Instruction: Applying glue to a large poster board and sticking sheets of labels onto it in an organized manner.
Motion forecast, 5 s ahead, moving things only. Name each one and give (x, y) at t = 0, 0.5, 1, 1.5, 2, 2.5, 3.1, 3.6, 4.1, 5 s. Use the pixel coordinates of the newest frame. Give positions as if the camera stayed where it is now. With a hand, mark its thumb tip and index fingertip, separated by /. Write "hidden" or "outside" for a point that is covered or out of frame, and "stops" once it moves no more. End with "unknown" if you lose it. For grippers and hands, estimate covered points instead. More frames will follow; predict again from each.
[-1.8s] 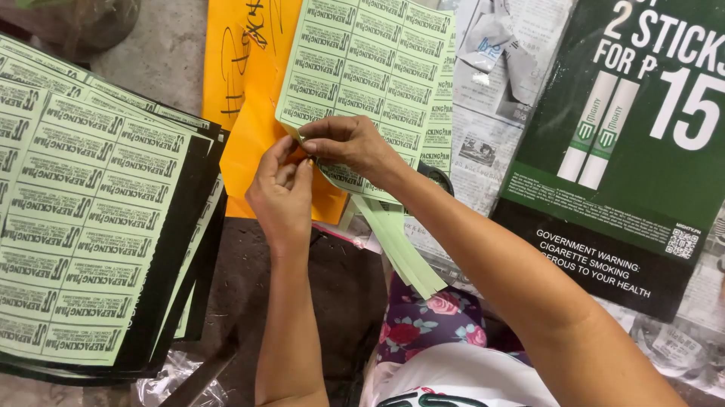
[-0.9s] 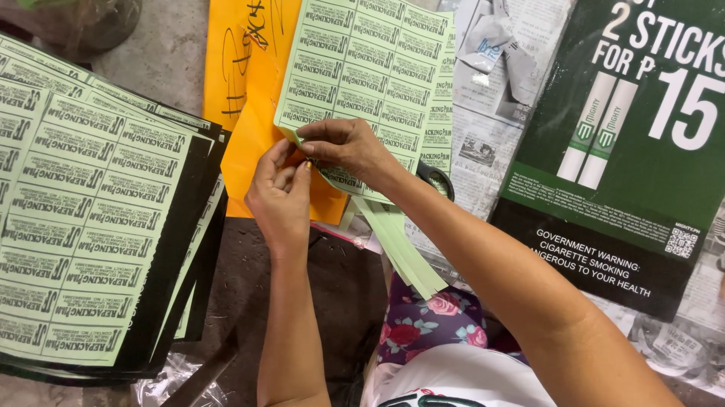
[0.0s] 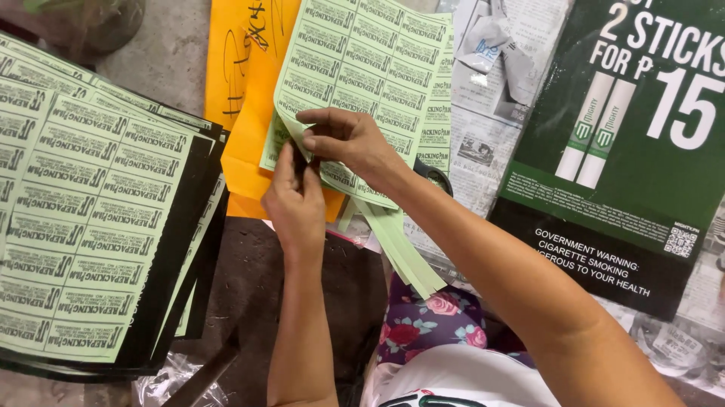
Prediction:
full green label sheet: (362, 85) (361, 87) (362, 89) (362, 89) (364, 90) (372, 84) (382, 71) (544, 16) outside outside
full green label sheet: hidden hidden hidden hidden hidden (297, 130) (288, 97) stops
left hand: (308, 172)/(289, 145) (305, 170)/(293, 147) (297, 159)/(294, 146) (308, 161)/(300, 154) (295, 161)/(304, 163) (272, 171)/(262, 157) (307, 161)/(295, 113) (435, 66)/(422, 55) outside outside
right hand: (301, 145)/(297, 118) (298, 155)/(294, 123) (299, 148)/(297, 120) (295, 152)/(295, 121) (301, 154)/(300, 123) (355, 98)/(344, 78) (476, 37)/(478, 13) (669, 16)/outside outside outside

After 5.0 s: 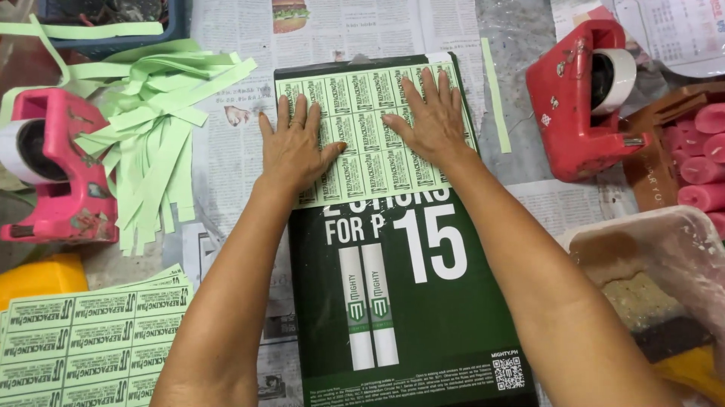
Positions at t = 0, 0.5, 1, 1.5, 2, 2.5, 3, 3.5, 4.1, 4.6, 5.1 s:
full green label sheet: (372, 133) (376, 130) (375, 133) (373, 136) (378, 142) (360, 169) (355, 390) stops
full green label sheet: (91, 350) (91, 350) (91, 350) (91, 350) (91, 350) (91, 350) (132, 339) (139, 319) (110, 372) (271, 352) (417, 180)
left hand: (345, 141)/(317, 101) (349, 140)/(320, 100) (337, 162)/(320, 104) (329, 196)/(309, 126) (319, 203)/(304, 130) (214, 254)/(193, 205) outside outside outside outside outside/(145, 380)
right hand: (386, 116)/(406, 75) (390, 114)/(408, 75) (389, 117)/(408, 76) (381, 151)/(395, 92) (466, 186)/(452, 125) (457, 208)/(440, 157) outside outside outside (372, 387)/(367, 343) (536, 252)/(543, 228)

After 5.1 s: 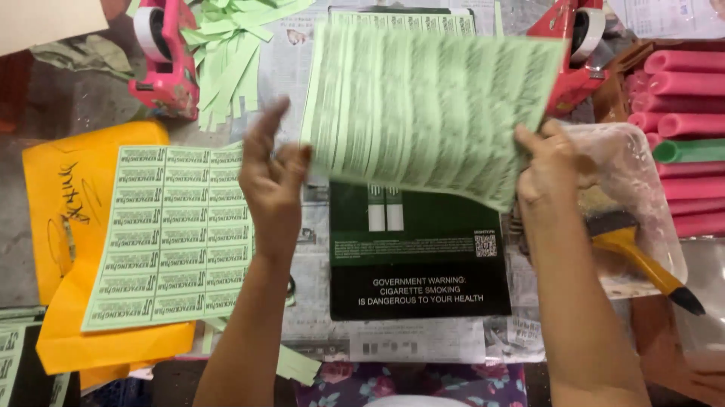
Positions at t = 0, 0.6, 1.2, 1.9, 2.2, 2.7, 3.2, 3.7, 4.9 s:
full green label sheet: (428, 113) (550, 76) (404, 151) (413, 162) (409, 164) (406, 168) (408, 166) stops
left hand: (307, 143)/(279, 104) (438, 122)/(420, 91) (316, 175)/(310, 166) (342, 181)/(331, 172) (367, 151)/(363, 138) (391, 158)/(366, 129) (389, 157)/(367, 126) (390, 159)/(368, 126) (346, 218)/(348, 173)
right hand: (512, 129)/(519, 115) (638, 100)/(645, 82) (484, 146)/(491, 129) (480, 152)/(494, 124) (435, 140)/(445, 113) (416, 145)/(435, 115) (416, 144)/(435, 114) (418, 143)/(436, 115) (431, 216)/(431, 174)

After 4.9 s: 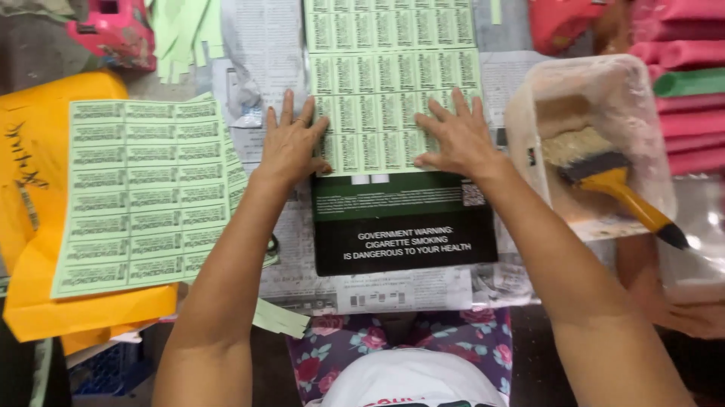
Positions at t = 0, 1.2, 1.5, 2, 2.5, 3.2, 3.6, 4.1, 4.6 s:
narrow two-column green label sheet: hidden hidden hidden hidden hidden (229, 245) (225, 234) (246, 235) (241, 239)
small bunch of green paper strips: (279, 319) (269, 318) (276, 320) (275, 322) (245, 342) (182, 333) (135, 326) (73, 373) (73, 373)
left hand: (328, 171)/(327, 122) (247, 282)/(244, 281) (260, 305)/(256, 301) (254, 266)/(245, 258) (228, 263)/(230, 261) (193, 257)/(196, 252) (207, 285)/(207, 280) outside (174, 294)/(199, 282)
right hand: (417, 165)/(416, 119) (263, 269)/(261, 266) (258, 259)/(260, 259) (260, 246)/(255, 250) (265, 244)/(246, 224) (243, 260)/(247, 262) (242, 273)/(245, 256) (248, 258)/(251, 250) (246, 242)/(243, 240)

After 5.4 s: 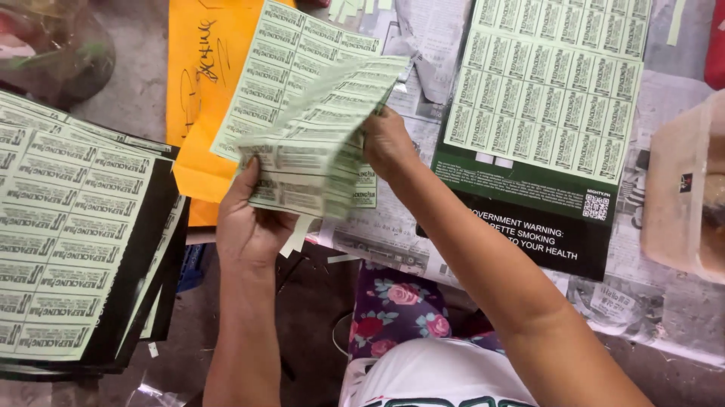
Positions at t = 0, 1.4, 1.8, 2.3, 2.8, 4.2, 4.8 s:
narrow two-column green label sheet: (334, 141) (349, 139) (354, 144) (365, 156) (390, 164) (413, 176) (492, 233)
narrow two-column green label sheet: (297, 158) (281, 131) (276, 137) (254, 141) (240, 127) (325, 102) (325, 102)
left hand: (253, 162)/(272, 154) (274, 94)/(265, 98) (273, 98)/(265, 99) (264, 103)/(254, 107) (242, 91)/(233, 90) (420, 257)/(404, 249) (365, 228)/(379, 191)
right hand: (357, 125)/(356, 124) (357, 137)/(361, 130) (362, 136)/(364, 131) (374, 149)/(374, 136) (409, 166)/(408, 149) (467, 155)/(457, 120) (597, 217)/(591, 184)

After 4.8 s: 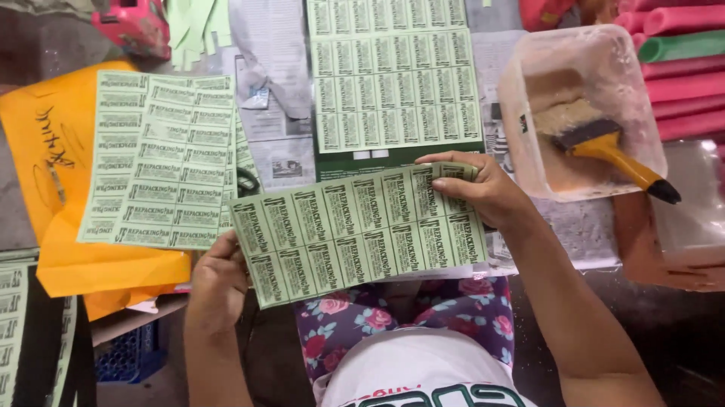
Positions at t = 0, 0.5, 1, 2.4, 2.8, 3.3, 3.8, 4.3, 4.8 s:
narrow two-column green label sheet: (360, 232) (379, 224) (403, 210) (355, 218) (406, 199) (408, 183) (404, 180) stops
left hand: (248, 266)/(252, 226) (296, 238)/(289, 231) (321, 218)/(315, 213) (266, 240)/(249, 233) (318, 223)/(315, 224) (327, 199)/(321, 201) (339, 183)/(340, 169) (354, 195)/(334, 166) (353, 194)/(334, 168)
right hand: (434, 189)/(424, 160) (462, 202)/(460, 181) (472, 195)/(477, 180) (434, 219)/(438, 207) (478, 194)/(484, 178) (474, 175)/(489, 144) (447, 175)/(454, 146) (423, 182)/(438, 154) (423, 184)/(437, 155)

